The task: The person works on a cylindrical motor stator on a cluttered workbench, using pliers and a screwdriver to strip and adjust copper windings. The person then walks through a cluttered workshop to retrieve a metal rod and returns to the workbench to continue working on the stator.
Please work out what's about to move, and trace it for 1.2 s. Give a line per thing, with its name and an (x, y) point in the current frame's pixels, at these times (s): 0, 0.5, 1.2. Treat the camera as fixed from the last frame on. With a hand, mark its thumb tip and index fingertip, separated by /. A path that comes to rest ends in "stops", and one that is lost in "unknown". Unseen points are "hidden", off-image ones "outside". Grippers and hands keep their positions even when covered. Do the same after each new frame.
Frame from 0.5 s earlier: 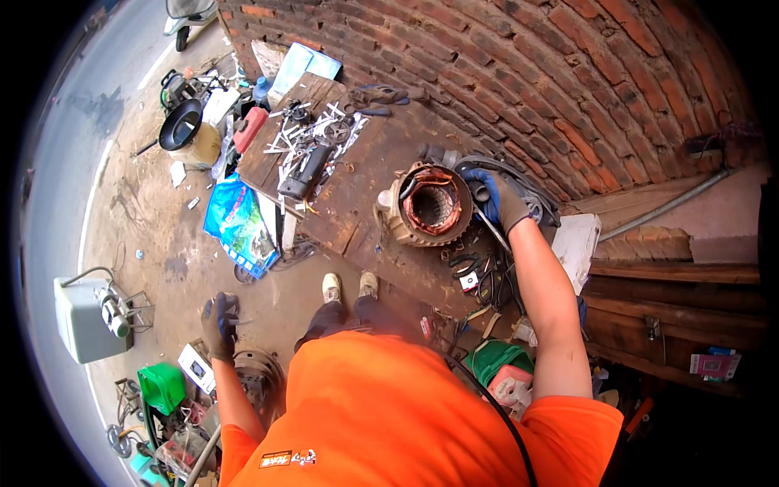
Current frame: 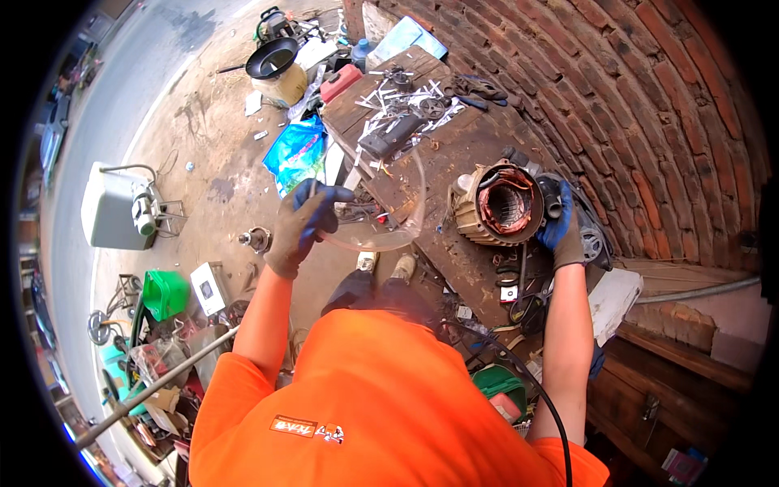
clear safety glasses: (380, 231) (404, 253) (339, 228)
left hand: (325, 189)/(334, 199) (354, 191)/(364, 188) (322, 239)/(337, 234)
right hand: (561, 183)/(539, 182) (454, 260)/(464, 225) (327, 267)/(341, 265)

